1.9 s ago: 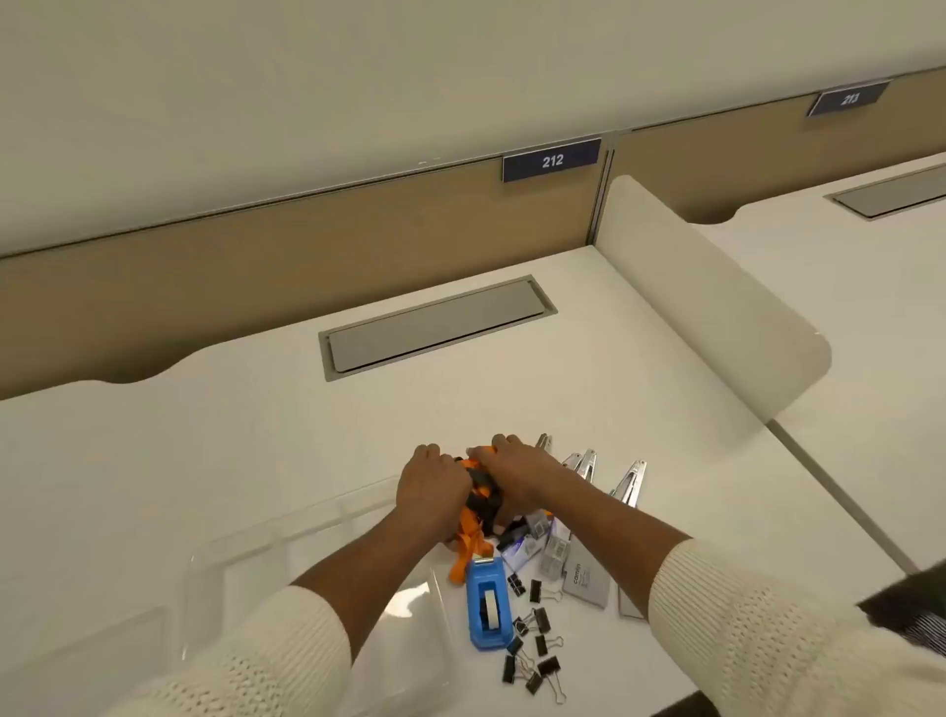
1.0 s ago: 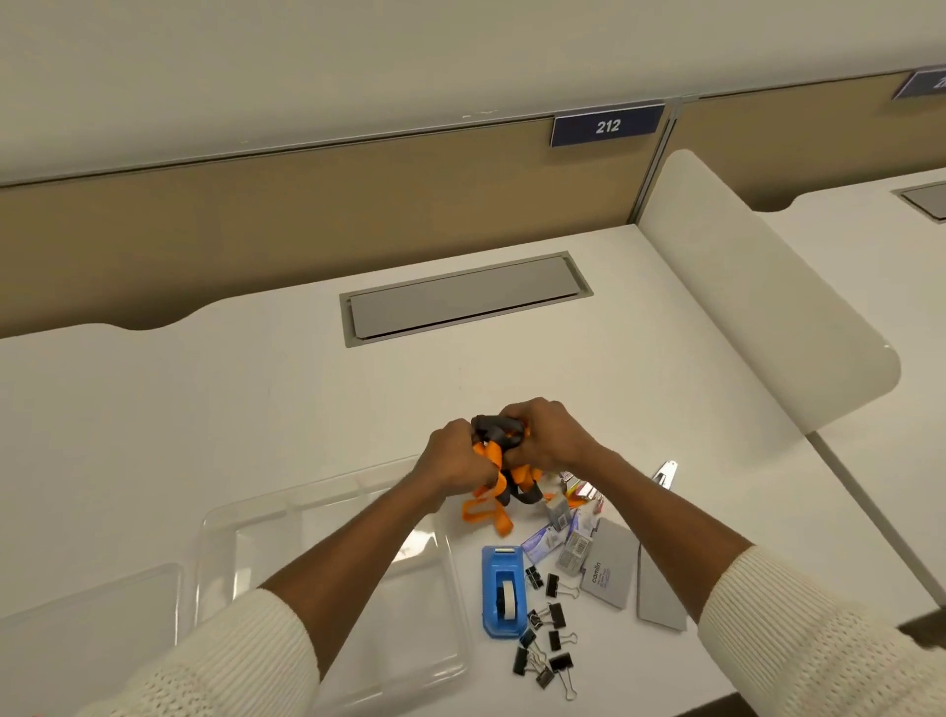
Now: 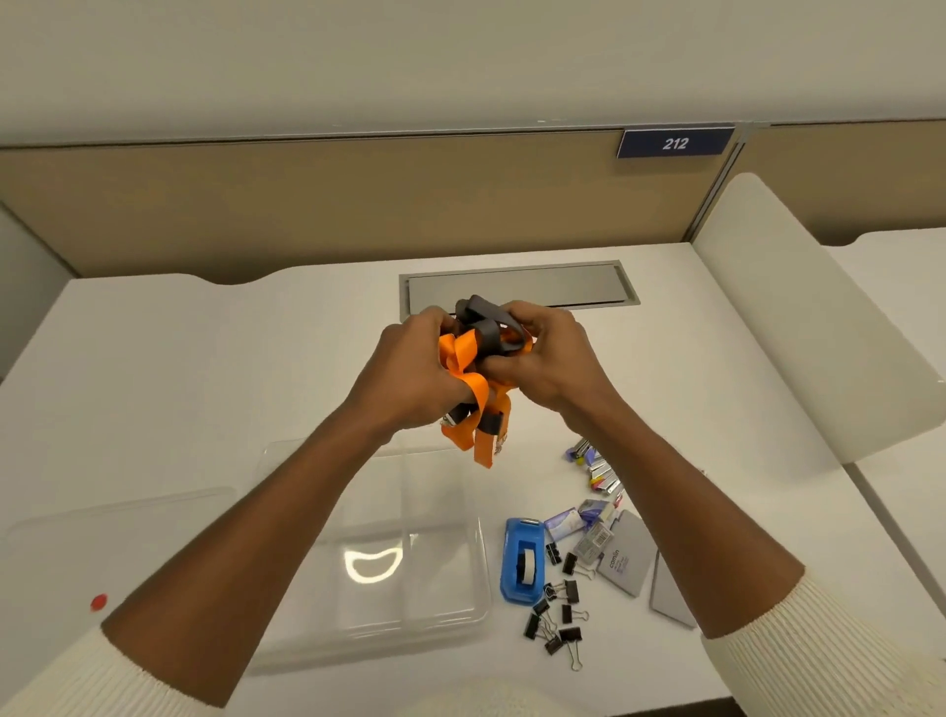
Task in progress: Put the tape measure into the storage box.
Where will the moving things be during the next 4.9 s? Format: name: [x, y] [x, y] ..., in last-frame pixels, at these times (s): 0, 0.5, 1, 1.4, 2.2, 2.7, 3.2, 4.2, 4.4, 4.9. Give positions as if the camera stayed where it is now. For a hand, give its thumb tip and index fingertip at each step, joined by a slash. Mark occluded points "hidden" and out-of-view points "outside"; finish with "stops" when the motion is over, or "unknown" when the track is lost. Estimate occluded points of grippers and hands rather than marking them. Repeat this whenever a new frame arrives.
orange and black lanyard bundle: [477, 373] [438, 448] [443, 477] [434, 484] [426, 470] [424, 470] [432, 462] [420, 472] [431, 467] [432, 462]
left hand: [484, 391]/[465, 336] [422, 464]/[413, 429] [428, 486]/[419, 473] [411, 481]/[409, 472] [372, 557]/[374, 513] [387, 554]/[374, 510] [393, 569]/[378, 504] [393, 587]/[376, 510] [394, 569]/[377, 497] [392, 592]/[378, 512]
right hand: [477, 356]/[484, 325] [432, 443]/[430, 412] [442, 487]/[434, 441] [423, 481]/[429, 472] [428, 504]/[413, 477] [441, 496]/[422, 463] [411, 534]/[409, 489] [412, 503]/[411, 489] [401, 545]/[413, 507] [377, 524]/[408, 511]

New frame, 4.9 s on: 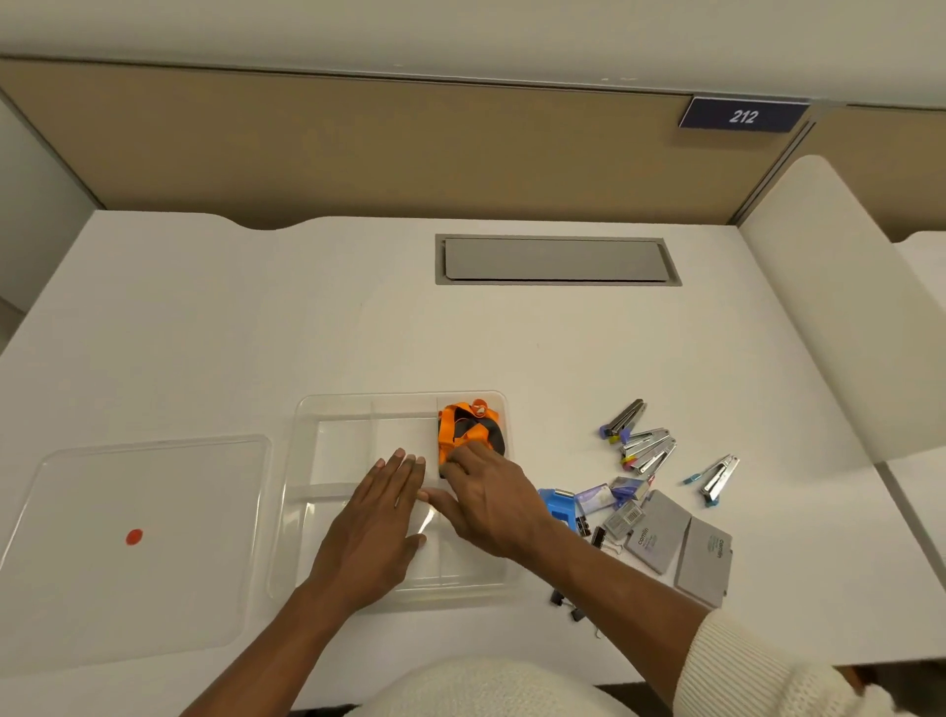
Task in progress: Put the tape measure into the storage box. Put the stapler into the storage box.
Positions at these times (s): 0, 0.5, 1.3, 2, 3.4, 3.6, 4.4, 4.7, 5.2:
purple and yellow mini staplers: [633, 430] [633, 430] [647, 425] [653, 436] [550, 402] [469, 402] [404, 455] [408, 443] [406, 442]
pink-tipped mini stapler: [655, 458] [655, 458] [655, 458] [675, 471] [619, 414] [551, 414] [429, 443] [427, 442] [425, 430]
left hand: [425, 551]/[415, 473] [432, 509]/[419, 446] [650, 423]/[625, 399] [655, 448]/[634, 402] [567, 392]/[546, 385] [490, 396]/[469, 382] [407, 426]/[388, 422] [414, 432]/[393, 428] [411, 472]/[399, 454]
right hand: [422, 485]/[446, 474] [472, 466]/[473, 464] [684, 440]/[733, 446] [665, 457]/[731, 447] [614, 416]/[620, 400] [549, 419]/[552, 399] [412, 443]/[428, 429] [412, 427]/[427, 419] [414, 423]/[425, 415]

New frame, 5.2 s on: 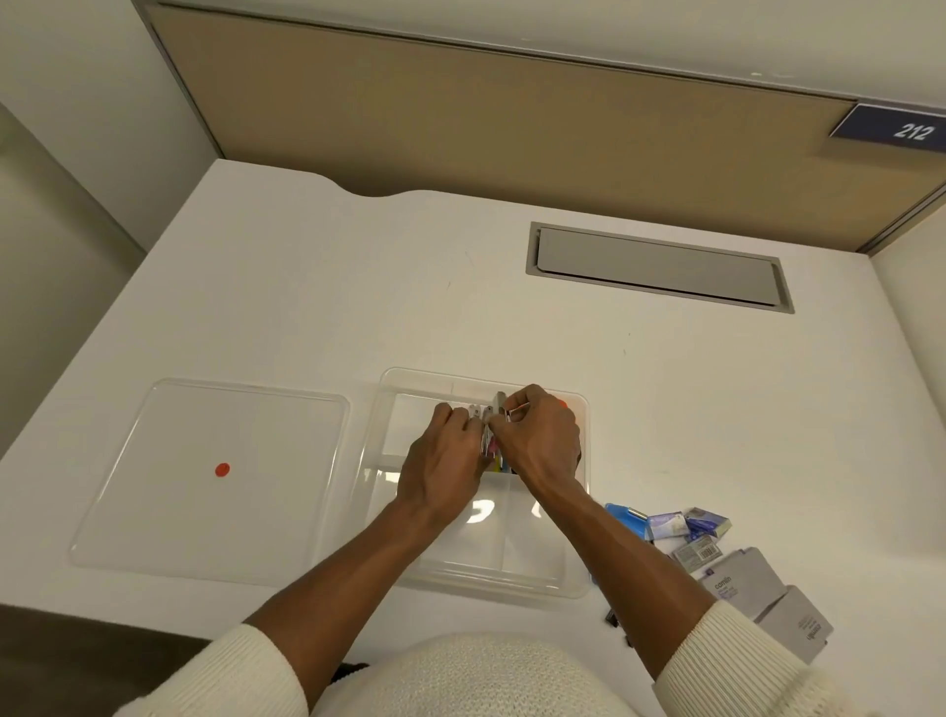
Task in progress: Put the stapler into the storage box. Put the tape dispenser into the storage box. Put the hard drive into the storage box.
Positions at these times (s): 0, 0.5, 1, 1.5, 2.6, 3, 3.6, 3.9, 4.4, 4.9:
blue tape dispenser: [627, 522] [627, 522] [627, 522] [627, 522] [645, 515] [552, 524] [543, 538] stops
flat grey case: [742, 582] [742, 582] [742, 582] [742, 582] [742, 582] [742, 582] [742, 582] [742, 582] [745, 587] [769, 596]
left hand: [484, 460]/[474, 440] [473, 509]/[433, 438] [465, 515]/[435, 441] [537, 529]/[518, 491] [631, 537]/[646, 512] [541, 558]/[552, 531] [512, 598]/[526, 563] [540, 572]/[547, 536] [727, 613]/[727, 578] [733, 601]/[778, 584]
right hand: [496, 412]/[507, 407] [491, 452]/[497, 443] [450, 478]/[471, 434] [619, 522]/[631, 498] [666, 483]/[663, 479] [565, 488]/[562, 480] [554, 514]/[544, 496] [560, 525]/[547, 501] [760, 585]/[781, 570] [772, 655]/[835, 602]

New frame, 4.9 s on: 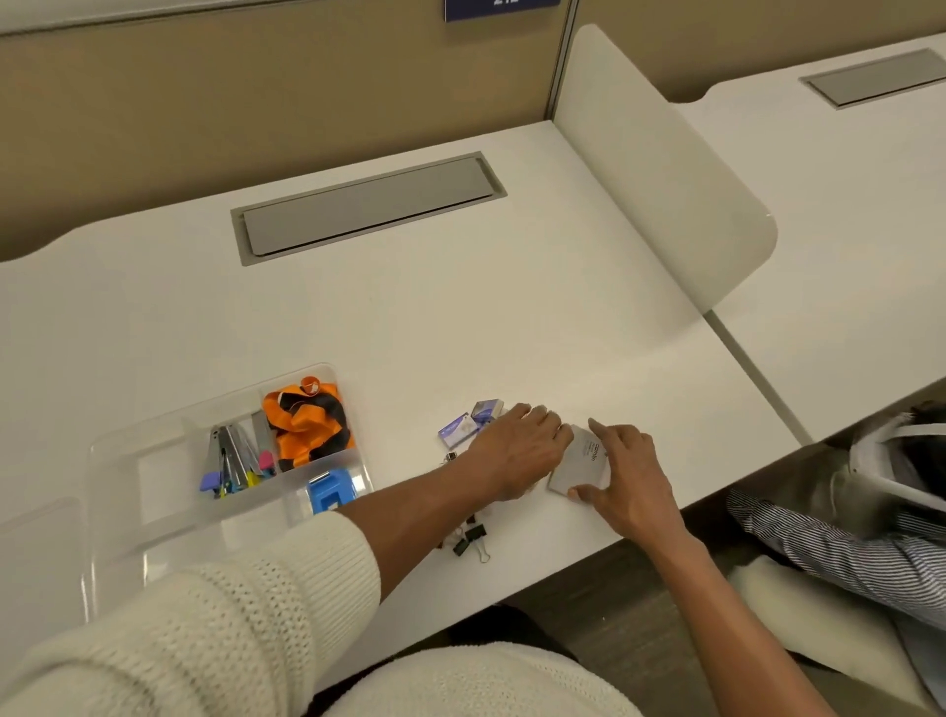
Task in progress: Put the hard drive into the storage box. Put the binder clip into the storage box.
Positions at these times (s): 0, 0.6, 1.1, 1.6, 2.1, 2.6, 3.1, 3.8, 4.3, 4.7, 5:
flat grey case: [540, 448] [565, 443] [245, 518] [271, 551] [268, 550] stops
flat grey case: [581, 461] [597, 456] [354, 487] [255, 550] [221, 553] [243, 558] [257, 550] stops
bunch of black binder clips: [469, 537] [469, 537] [469, 537] [469, 537] [469, 537] [469, 537] [469, 537] [455, 493] [463, 498] [456, 490] [458, 492]
left hand: [524, 467]/[550, 432] [541, 454]/[559, 422] [238, 515]/[226, 482] [249, 552]/[250, 519] [76, 561]/[25, 547] [66, 571]/[67, 579] [171, 538]/[141, 524] [479, 594]/[461, 541] [473, 565]/[464, 516] [451, 564]/[448, 512] [447, 549]/[443, 507]
right hand: [569, 490]/[597, 420] [597, 450]/[609, 422] [384, 464]/[366, 438] [283, 527]/[261, 501] [241, 532]/[221, 502] [263, 567]/[252, 530] [333, 510]/[331, 492] [461, 495]/[444, 455] [473, 482]/[454, 468] [477, 497]/[436, 480] [463, 505]/[450, 484]

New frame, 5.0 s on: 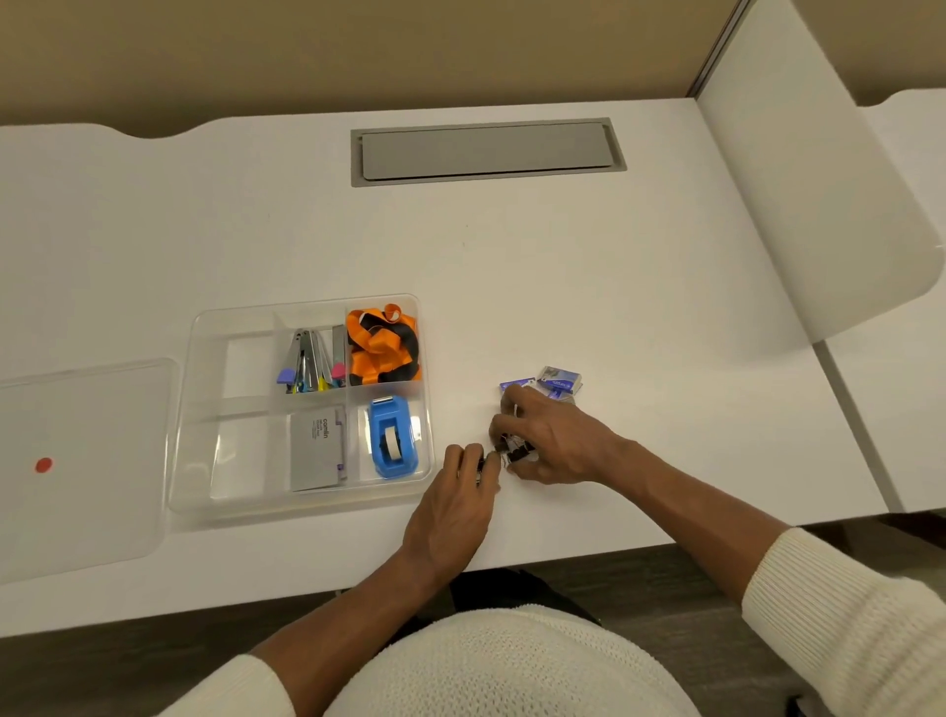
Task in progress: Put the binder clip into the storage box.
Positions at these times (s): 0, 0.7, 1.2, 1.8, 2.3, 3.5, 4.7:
bunch of black binder clips: [507, 451] [502, 448] [511, 450] [520, 449] [540, 447] [538, 460] [370, 356]
left hand: [481, 502]/[488, 461] [482, 519]/[486, 458] [494, 469]/[488, 430] [498, 467]/[503, 428] [493, 509]/[502, 467] [480, 506]/[482, 482] [236, 354]/[242, 358]
right hand: [510, 465]/[502, 441] [501, 459]/[494, 438] [511, 457]/[514, 442] [518, 453]/[516, 442] [526, 459]/[524, 447] [521, 471]/[529, 456] [331, 377]/[336, 365]

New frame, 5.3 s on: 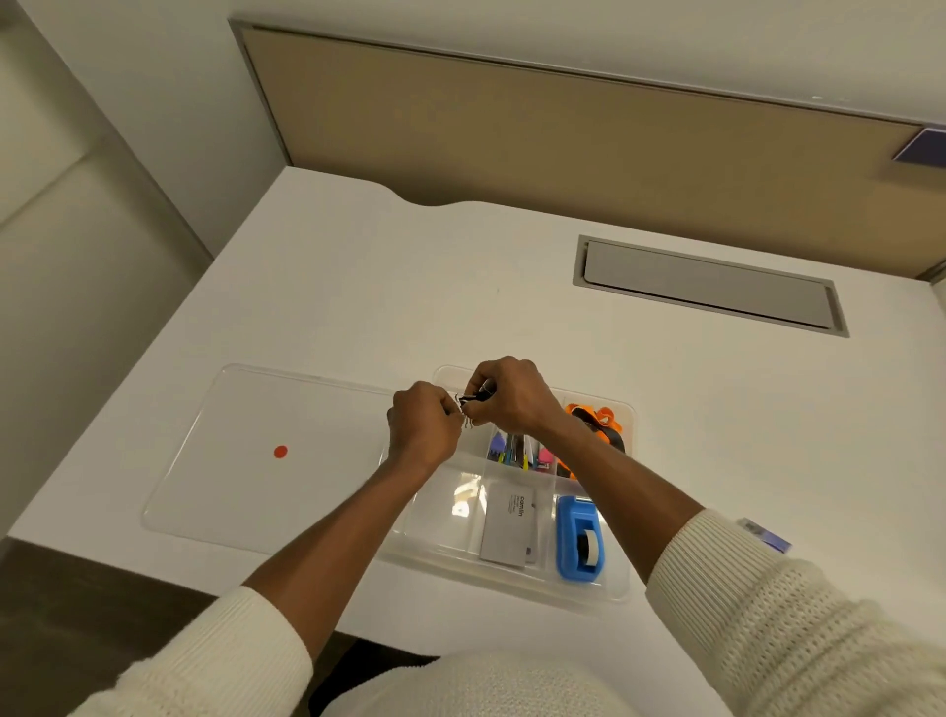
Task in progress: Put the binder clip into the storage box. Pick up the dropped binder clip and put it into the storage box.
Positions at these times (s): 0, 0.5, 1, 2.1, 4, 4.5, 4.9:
bunch of black binder clips: [476, 395] [463, 417] [466, 415] [466, 415] hidden hidden hidden
left hand: [456, 412]/[458, 414] [451, 420]/[453, 409] [477, 443]/[459, 444] outside unknown
right hand: [468, 410]/[473, 400] [461, 413]/[462, 395] [503, 425]/[508, 411] outside unknown

